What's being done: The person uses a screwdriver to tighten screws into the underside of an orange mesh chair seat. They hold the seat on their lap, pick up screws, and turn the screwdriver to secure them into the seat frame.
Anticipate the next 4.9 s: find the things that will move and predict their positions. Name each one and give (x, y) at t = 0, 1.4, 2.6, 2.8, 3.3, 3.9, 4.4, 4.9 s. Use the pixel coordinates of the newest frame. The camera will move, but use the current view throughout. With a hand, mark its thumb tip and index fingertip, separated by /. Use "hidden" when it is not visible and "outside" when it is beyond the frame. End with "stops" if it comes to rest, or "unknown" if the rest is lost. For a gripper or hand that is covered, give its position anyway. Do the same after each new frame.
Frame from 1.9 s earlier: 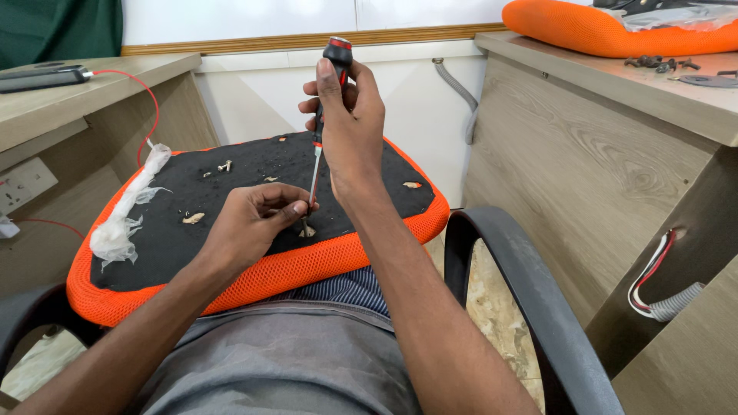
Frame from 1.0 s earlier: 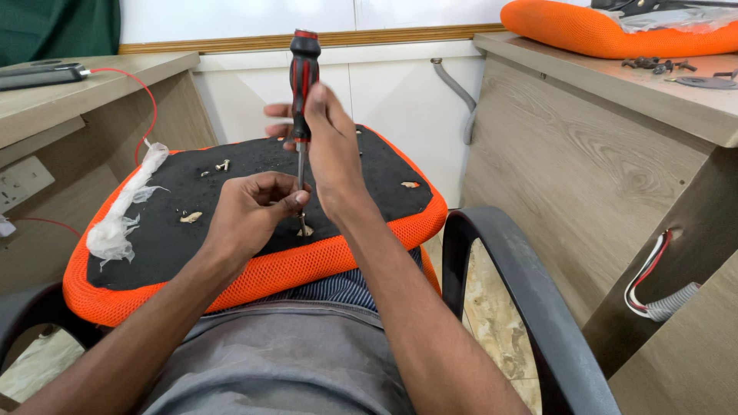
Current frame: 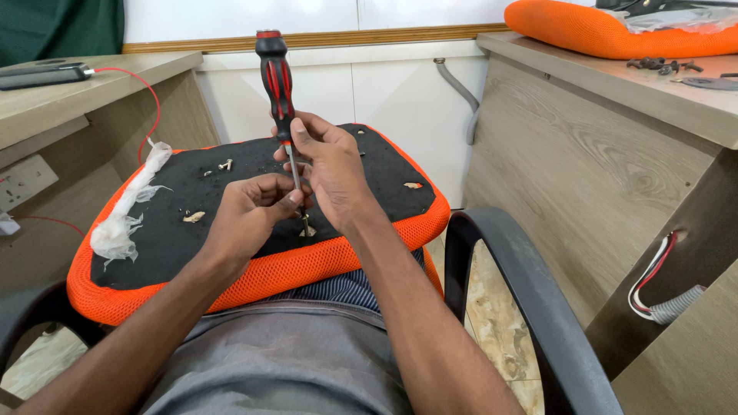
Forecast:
red and black screwdriver: (284, 124) (295, 125) (299, 125) (293, 126) stops
right hand: (294, 120)/(277, 119) (301, 118)/(293, 113) (290, 130)/(290, 115) (309, 114)/(287, 117) (283, 127)/(287, 117) (293, 130)/(294, 116) (295, 126)/(292, 116) (303, 119)/(284, 120)

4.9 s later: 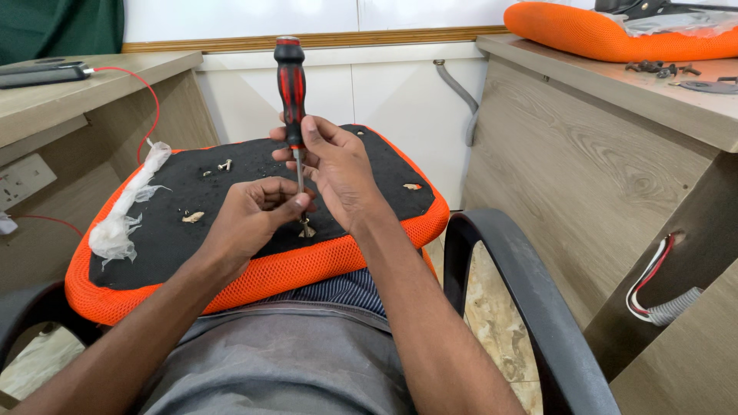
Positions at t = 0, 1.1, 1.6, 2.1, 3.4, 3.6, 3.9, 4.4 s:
right hand: (303, 119)/(284, 120) (288, 127)/(299, 118) (291, 126)/(288, 121) (300, 122)/(284, 115) (288, 120)/(291, 116) (297, 117)/(286, 117) (300, 118)/(293, 113) (294, 119)/(290, 110)

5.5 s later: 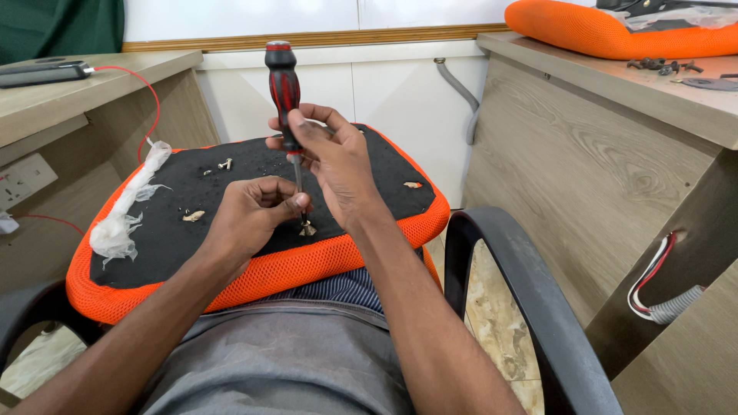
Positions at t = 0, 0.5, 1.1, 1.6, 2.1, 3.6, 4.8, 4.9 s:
right hand: (295, 119)/(293, 112) (284, 125)/(288, 114) (286, 125)/(291, 119) (295, 116)/(293, 113) (306, 113)/(285, 116) stops

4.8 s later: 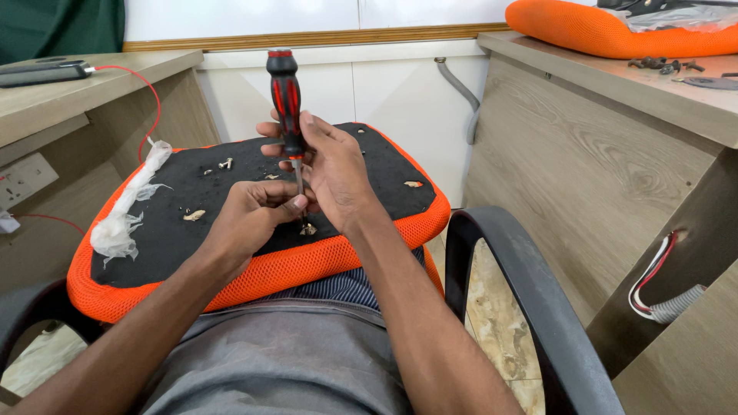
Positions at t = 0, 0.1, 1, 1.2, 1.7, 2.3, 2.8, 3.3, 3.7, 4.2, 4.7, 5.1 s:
right hand: (304, 116)/(277, 117) (300, 118)/(280, 118) (291, 119)/(284, 120) (305, 112)/(278, 115) (306, 119)/(283, 117) (306, 118)/(282, 118) (303, 120)/(283, 119) (311, 114)/(289, 113) (293, 126)/(300, 112) (289, 133)/(291, 121) (294, 127)/(288, 127) (305, 122)/(276, 127)

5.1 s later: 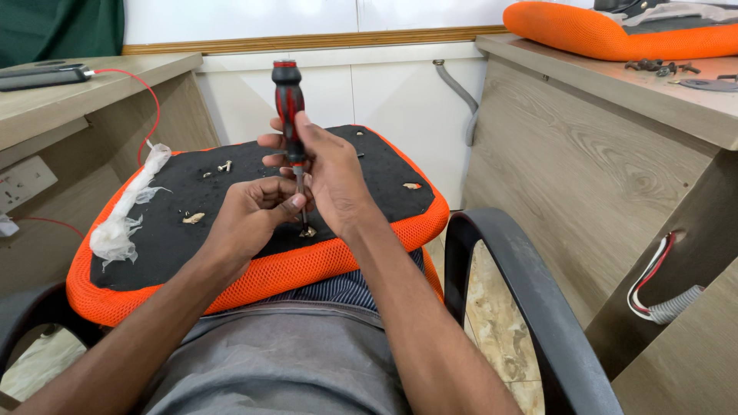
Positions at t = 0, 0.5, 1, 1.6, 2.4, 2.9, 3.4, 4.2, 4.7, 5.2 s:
red and black screwdriver: (295, 146) (293, 147) (305, 148) (292, 148) (311, 148) (300, 149) stops
right hand: (304, 122)/(276, 127) (293, 129)/(280, 123) (296, 127)/(297, 120) (289, 127)/(281, 117) (311, 116)/(284, 110) (282, 144)/(298, 130) (300, 124)/(279, 125) (307, 126)/(290, 118) (282, 148)/(297, 130) (288, 150)/(302, 136)

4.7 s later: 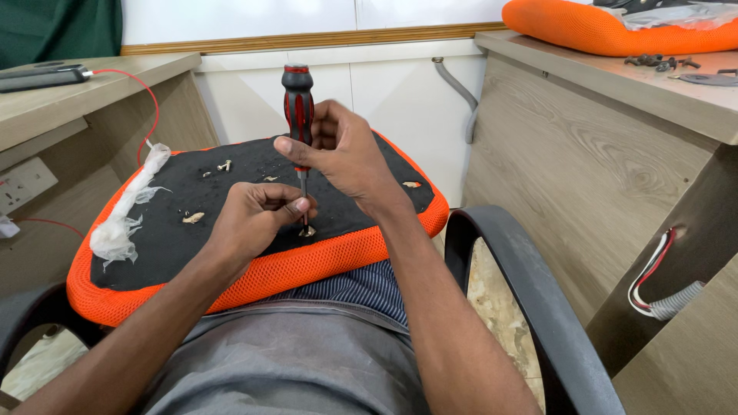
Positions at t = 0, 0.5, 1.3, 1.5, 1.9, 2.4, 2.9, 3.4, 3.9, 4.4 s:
right hand: (279, 145)/(294, 128) (285, 147)/(300, 134) (273, 152)/(307, 133) (275, 150)/(288, 134) (286, 152)/(274, 136) (270, 163)/(293, 146) (279, 154)/(285, 139) (274, 155)/(280, 138) (276, 161)/(298, 154) (280, 149)/(282, 131)

